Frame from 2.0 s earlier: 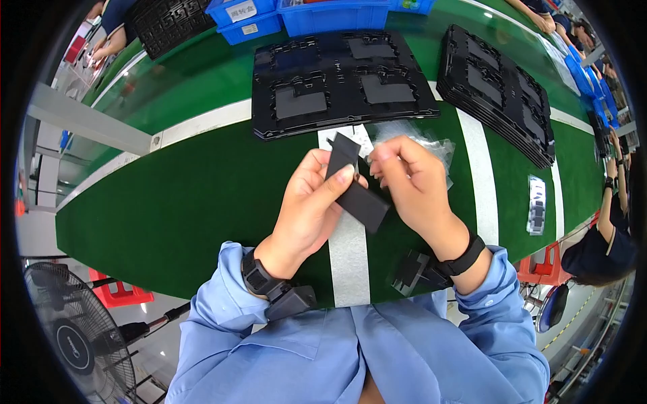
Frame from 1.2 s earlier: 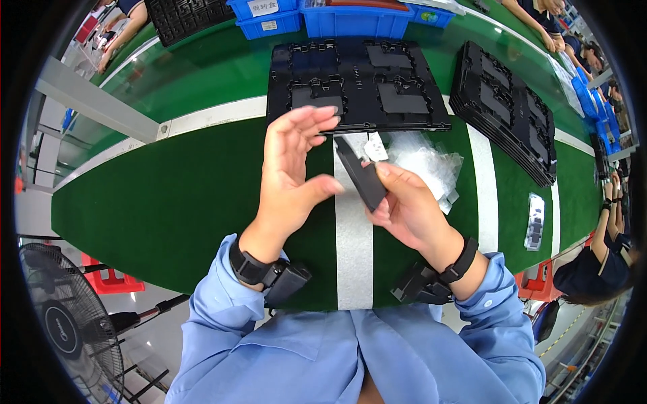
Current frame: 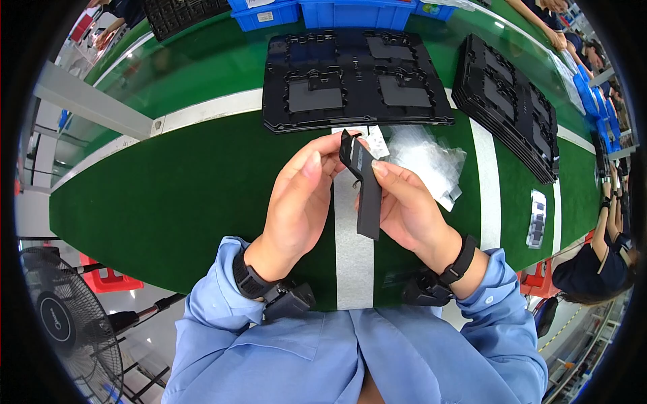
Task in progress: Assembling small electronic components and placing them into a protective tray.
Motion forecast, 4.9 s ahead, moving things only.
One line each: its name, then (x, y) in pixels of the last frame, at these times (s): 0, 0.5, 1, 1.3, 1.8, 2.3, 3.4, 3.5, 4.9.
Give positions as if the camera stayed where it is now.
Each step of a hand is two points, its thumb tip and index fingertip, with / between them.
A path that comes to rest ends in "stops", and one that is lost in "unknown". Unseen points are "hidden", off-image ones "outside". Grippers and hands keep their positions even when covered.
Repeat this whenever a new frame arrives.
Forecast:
black L-shaped battery: (366, 187) (360, 183) (350, 199) (351, 201) (357, 200) (363, 175) (363, 190) (363, 190) (353, 197)
left hand: (312, 157)/(349, 130) (370, 242)/(369, 135) (335, 247)/(369, 168) (336, 250)/(368, 172) (353, 248)/(372, 176) (367, 235)/(354, 115) (357, 187)/(361, 124) (357, 188)/(362, 123) (284, 138)/(319, 107)
right hand: (385, 163)/(363, 175) (382, 161)/(354, 172) (377, 181)/(375, 182) (376, 182)/(379, 187) (376, 183)/(384, 184) (413, 149)/(399, 151) (392, 181)/(391, 183) (393, 180)/(391, 183) (379, 182)/(379, 183)

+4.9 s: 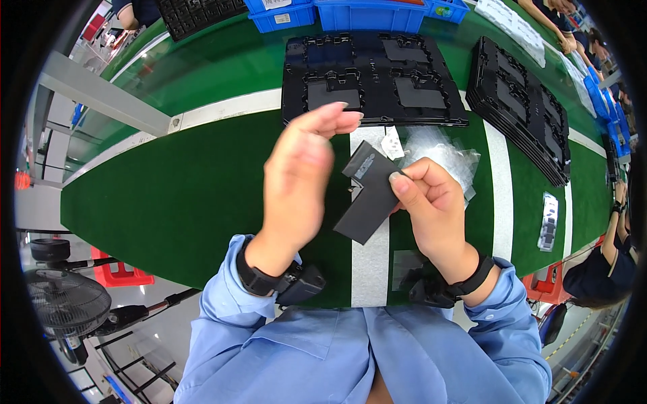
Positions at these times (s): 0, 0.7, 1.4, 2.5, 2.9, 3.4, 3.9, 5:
black L-shaped battery: (370, 194) (375, 186) (377, 169) (333, 52) stops
clear sheet with black adhesive pieces: (408, 270) (408, 270) (408, 270) (407, 258) (405, 252) (409, 241) (396, 235) (387, 245)
clear cover film: hidden hidden hidden hidden hidden (414, 224) (409, 218) (405, 213)
left hand: (305, 134)/(338, 106) (363, 171)/(358, 122) (362, 160)/(369, 140) (404, 266)/(410, 231) (401, 258)/(416, 229) (405, 245)/(418, 199) (385, 202)/(387, 160) (389, 208)/(396, 179)
right hand: (396, 179)/(396, 181) (407, 180)/(398, 177) (405, 169)/(399, 165) (353, 50)/(356, 55) (405, 70)/(400, 75) (433, 230)/(441, 218) (434, 212)/(441, 206) (416, 210)/(426, 207)

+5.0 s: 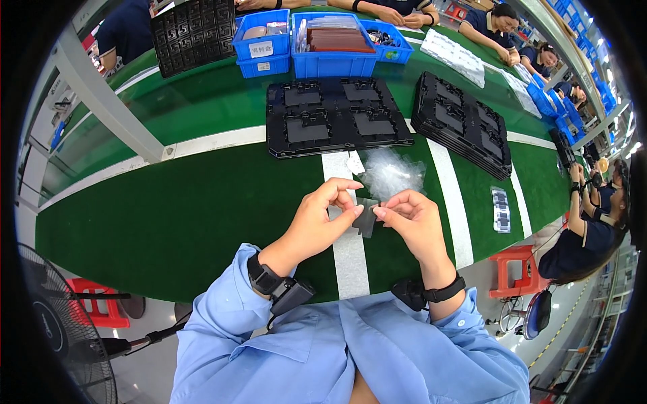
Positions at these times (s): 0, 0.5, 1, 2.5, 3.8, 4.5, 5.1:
black L-shaped battery: (374, 125) (374, 125) (374, 125) (374, 125) (364, 185) (355, 184) (364, 183)
clear sheet with black adhesive pieces: (362, 217) (349, 216) (337, 251) stops
clear cover film: (371, 214) (415, 195) hidden hidden hidden hidden hidden
left hand: (358, 211)/(361, 187) (340, 214)/(334, 177) (342, 217)/(335, 178) (341, 235)/(334, 189) (328, 148)/(357, 146) (325, 162)/(352, 154) (326, 155)/(348, 146)
right hand: (379, 211)/(388, 208) (423, 190)/(427, 187) (442, 178)/(443, 175) (397, 138)/(389, 119) (390, 177)/(379, 182) unknown

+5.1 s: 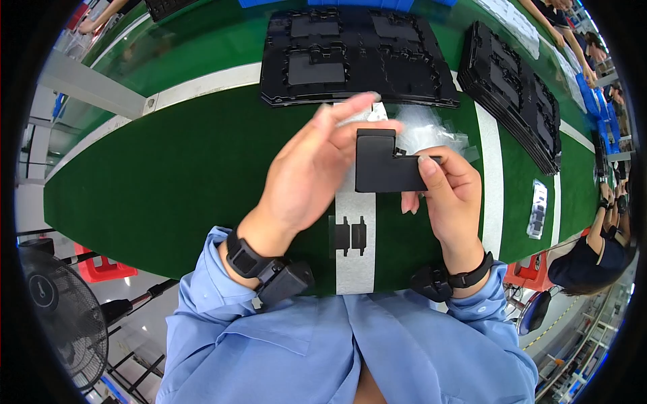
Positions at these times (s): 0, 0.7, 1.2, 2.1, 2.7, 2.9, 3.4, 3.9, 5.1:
black L-shaped battery: (388, 169) (409, 191) (382, 214) (386, 235) (387, 236) (386, 236) (386, 236) (387, 235) (405, 131)
left hand: (334, 112)/(371, 98) (377, 183)/(357, 99) (325, 202)/(301, 106) unknown
right hand: (421, 161)/(409, 162) (485, 199)/(398, 169) (392, 260)/(380, 197) (402, 272)/(385, 229) (402, 272)/(385, 229) (401, 272)/(385, 229) (403, 274)/(386, 228) (401, 275)/(387, 227) (471, 119)/(381, 108)

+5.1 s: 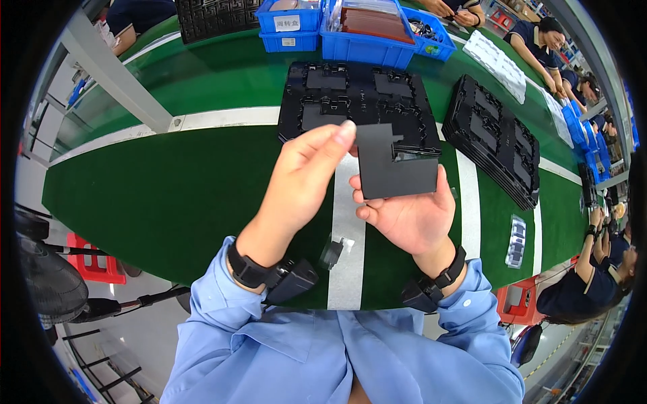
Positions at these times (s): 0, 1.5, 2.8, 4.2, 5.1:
black L-shaped battery: (389, 170) (372, 190) (381, 203) (382, 207) (375, 200)
left hand: (348, 130)/(365, 145) (369, 186)/(374, 143) (380, 243)/(400, 177) (385, 247)/(396, 182) (388, 241)/(378, 170)
right hand: (443, 160)/(373, 152) (395, 179)/(382, 180) (408, 184)/(412, 189) (409, 192)/(410, 193) (398, 191)/(398, 193)

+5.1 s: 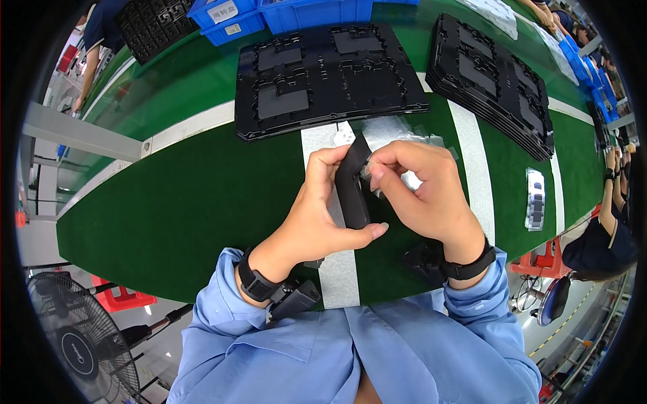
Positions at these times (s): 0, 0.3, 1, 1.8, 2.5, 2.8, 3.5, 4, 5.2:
black L-shaped battery: (353, 185) (355, 192) (338, 173) (337, 177) (340, 174) (347, 175) (335, 194) (346, 197) (338, 169)
small clear backing film: (369, 172) (373, 173) (383, 176) hidden hidden hidden hidden hidden hidden
left hand: (379, 228)/(351, 148) (376, 242)/(362, 155) (347, 215)/(351, 132) (322, 157)/(357, 171) (326, 168)/(342, 115) (339, 186)/(333, 115) (307, 146)/(349, 137) (305, 162)/(301, 102) (323, 162)/(336, 130)
right hand: (379, 170)/(379, 172) (381, 175)/(382, 180) (384, 145)/(384, 154) (353, 182)/(345, 171) (365, 157)/(353, 168) (365, 161)/(357, 169) (348, 178)/(340, 176) (359, 166)/(344, 173) (369, 158)/(359, 154)

